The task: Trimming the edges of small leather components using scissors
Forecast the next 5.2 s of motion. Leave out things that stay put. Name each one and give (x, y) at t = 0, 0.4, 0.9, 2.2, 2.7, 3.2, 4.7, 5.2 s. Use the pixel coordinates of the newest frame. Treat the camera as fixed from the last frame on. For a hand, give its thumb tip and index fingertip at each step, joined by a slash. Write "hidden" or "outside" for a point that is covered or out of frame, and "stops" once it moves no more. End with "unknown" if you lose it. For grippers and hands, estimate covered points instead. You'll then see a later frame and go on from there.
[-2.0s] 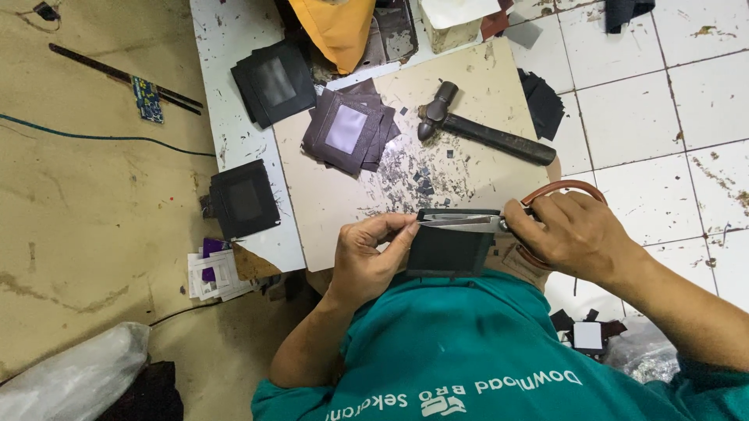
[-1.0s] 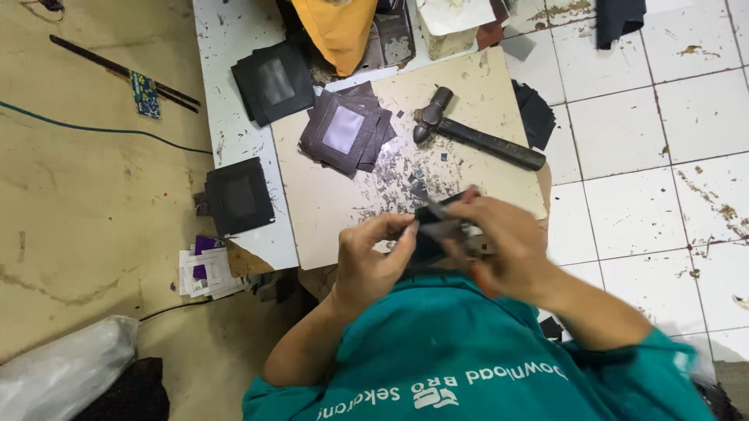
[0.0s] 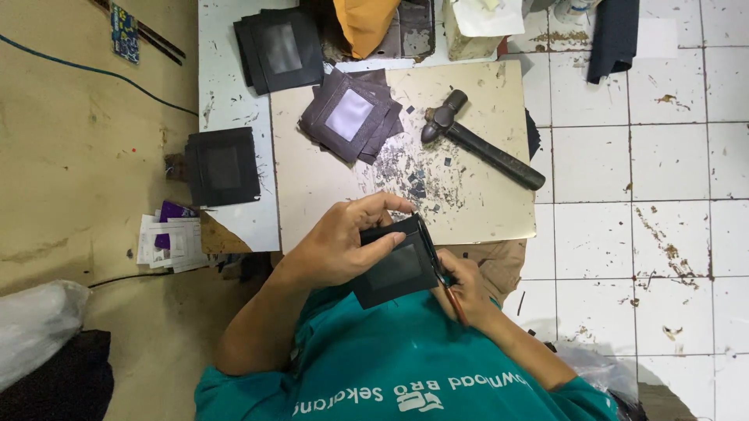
large scissors with red-brown handles: (441, 274) (440, 274) (450, 249) (472, 193) (429, 202) (473, 203) (414, 266) (416, 265)
black leather piece with window: (391, 262) (390, 262) (387, 254) (285, 50) stops
black leather piece with window: (224, 167) (224, 167) (224, 167) (238, 163) (360, 215) (428, 235) (422, 211) (421, 206)
left hand: (397, 236)/(415, 207) (397, 235)/(412, 211) (396, 226)/(411, 203) (243, 161)/(189, 133) (367, 213)/(362, 186) (386, 218)/(387, 182) (378, 204)/(382, 194) (374, 207)/(383, 197)
right hand: (421, 267)/(422, 276) (424, 269)/(420, 277) (431, 252)/(433, 257) (458, 196)/(450, 203) (398, 236)/(404, 198) (438, 212)/(443, 202) (430, 274)/(395, 286) (432, 272)/(397, 285)

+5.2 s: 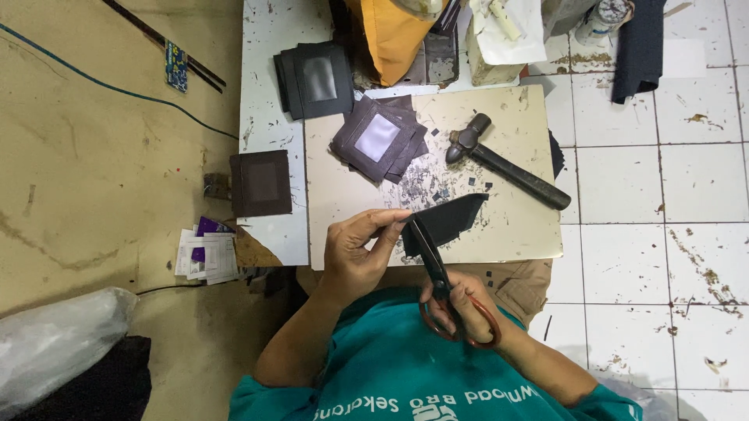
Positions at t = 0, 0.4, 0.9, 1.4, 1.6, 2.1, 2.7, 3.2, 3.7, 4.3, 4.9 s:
large scissors with red-brown handles: (440, 281) (464, 254) (472, 228) (463, 296) (464, 297) (462, 297) (490, 246) (510, 256) (510, 251) (508, 260) (463, 251)
black leather piece with window: (445, 223) (427, 235) (415, 279) (418, 284) (419, 284) (418, 284) (444, 272) (449, 265) (448, 265) stops
left hand: (400, 223)/(409, 215) (396, 218)/(402, 194) (423, 261)/(427, 247) (426, 258)/(436, 244) (421, 258)/(431, 244) (426, 256)/(438, 244) (437, 247)/(439, 221) (428, 238)/(428, 234) (433, 242)/(435, 236) (435, 245)/(437, 237) (443, 258)/(449, 246)
right hand: (456, 288)/(421, 300) (442, 272)/(443, 259) (438, 243)/(447, 227) (451, 295)/(444, 289) (450, 297)/(442, 298) (451, 293)/(440, 295) (461, 268)/(469, 256) (524, 269)/(518, 244) (546, 240)/(521, 239) (519, 277)/(512, 251) (449, 256)/(455, 235)

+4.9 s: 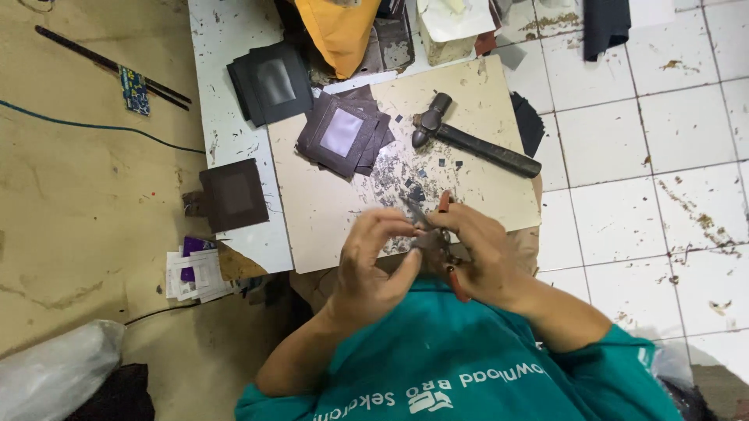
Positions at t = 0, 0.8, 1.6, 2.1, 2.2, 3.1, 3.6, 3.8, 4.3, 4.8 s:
large scissors with red-brown handles: (438, 236) (445, 275) (441, 275) (439, 271) (440, 264) (472, 192) (476, 190) (461, 195) (456, 195) (471, 199)
black leather piece with window: (424, 248) (396, 270) (397, 271) (394, 267) (392, 265) (285, 80) stops
brown leather piece with window: (234, 195) (234, 195) (234, 195) (234, 195) (234, 195) (234, 195) (244, 198) (223, 212) (406, 237) (426, 242)
left hand: (416, 247)/(420, 234) (394, 246)/(407, 208) (394, 242)/(406, 217) (391, 240)/(402, 217) (391, 237)/(405, 211) (272, 185)/(228, 184) (238, 187)/(187, 165) (245, 199)/(203, 174) (370, 221)/(351, 188) (388, 225)/(385, 201)
right hand: (425, 243)/(427, 222) (426, 277)/(424, 282) (425, 269)/(422, 277) (421, 267)/(415, 274) (432, 270)/(424, 274) (458, 197)/(451, 205) (462, 193)/(456, 200) (443, 205)/(437, 200) (424, 215)/(431, 200) (441, 212)/(445, 199)

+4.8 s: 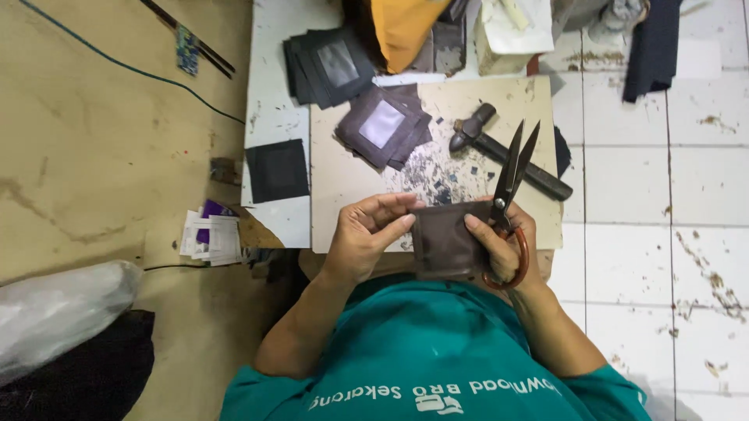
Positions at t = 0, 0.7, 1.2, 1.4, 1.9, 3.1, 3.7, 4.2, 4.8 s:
large scissors with red-brown handles: (500, 207) (495, 200) (444, 267) (441, 267) (440, 270) (437, 264) (432, 264) (433, 265) (464, 225)
brown leather piece with window: (451, 240) (444, 225) (429, 203) (429, 207) (423, 213) (426, 204) (431, 203) (434, 198) (420, 213)
left hand: (417, 217)/(417, 193) (413, 211)/(417, 198) (401, 202)/(407, 191) (401, 204)/(407, 193) (397, 210)/(402, 197) (391, 196)/(396, 187) (399, 201)/(403, 194) (398, 199)/(401, 190) (410, 210)/(413, 188)
right hand: (468, 215)/(474, 203) (462, 209)/(468, 196) (470, 260)/(422, 282) (466, 258)/(423, 284) (464, 263)/(422, 287) (450, 261)/(416, 277) (445, 267)/(413, 276) (460, 258)/(414, 279) (433, 227)/(448, 205)

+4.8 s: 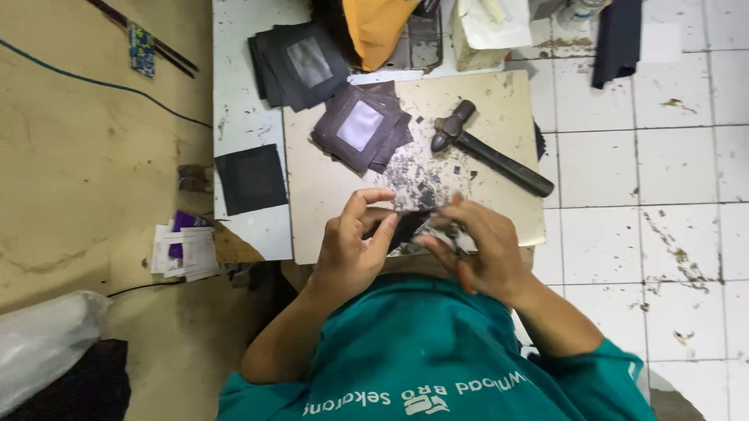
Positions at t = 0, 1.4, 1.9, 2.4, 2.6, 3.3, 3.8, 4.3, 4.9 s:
large scissors with red-brown handles: (451, 232) (449, 284) (469, 258) (483, 242) (497, 247) (495, 244) (492, 247) (506, 245) (468, 231)
brown leather piece with window: (406, 226) (401, 272) (411, 254) (429, 256) (437, 248) (448, 249) (450, 246) (448, 235) (410, 261)
left hand: (394, 219)/(396, 196) (405, 251)/(415, 236) (407, 240)/(412, 216) (413, 228)/(416, 219) (411, 225)/(413, 219) (419, 232)/(421, 224) (419, 234)/(423, 224) (419, 226)/(421, 217) (416, 243)/(422, 223)
right hand: (419, 235)/(434, 212) (434, 279)/(428, 284) (467, 265)/(448, 254) (449, 255)/(452, 234) (486, 261)/(496, 234) (527, 236)/(503, 231) (503, 257)/(497, 235) (484, 252)/(487, 230) (435, 219)/(444, 216)

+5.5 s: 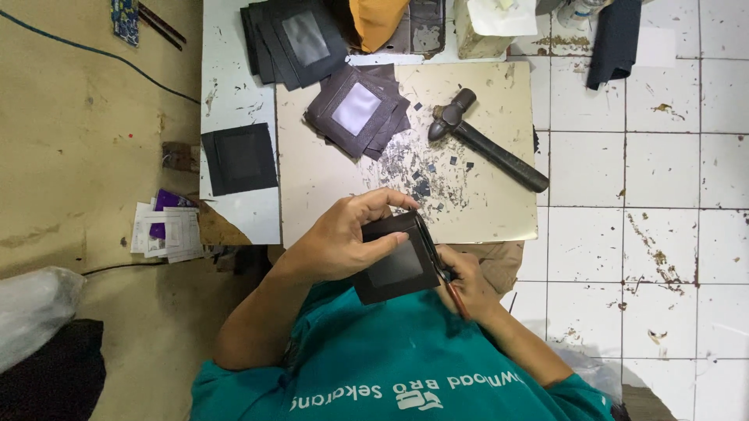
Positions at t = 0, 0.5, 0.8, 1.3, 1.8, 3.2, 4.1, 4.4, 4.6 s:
large scissors with red-brown handles: (441, 270) (440, 271) (439, 272) (438, 269) (464, 202) (428, 200) (520, 191) (448, 265) (422, 270)
brown leather piece with window: (393, 258) (391, 259) (391, 258) (389, 254) (343, 142) (361, 101) stops
black leather piece with window: (239, 159) (239, 159) (239, 159) (239, 159) (239, 159) (406, 260) (430, 211) (431, 203) (434, 209)
left hand: (402, 238)/(419, 208) (402, 240)/(416, 214) (400, 239)/(416, 213) (396, 235)/(413, 210) (319, 117)/(311, 97) (375, 243)/(387, 251) (384, 198)/(387, 185) stops
right hand: (425, 267)/(424, 274) (423, 264)/(416, 268) (422, 267)/(416, 266) (422, 266)/(418, 273) (449, 203)/(442, 209) (409, 222)/(404, 194) (470, 196)/(483, 189) (470, 273)/(424, 272) (440, 276)/(402, 288)

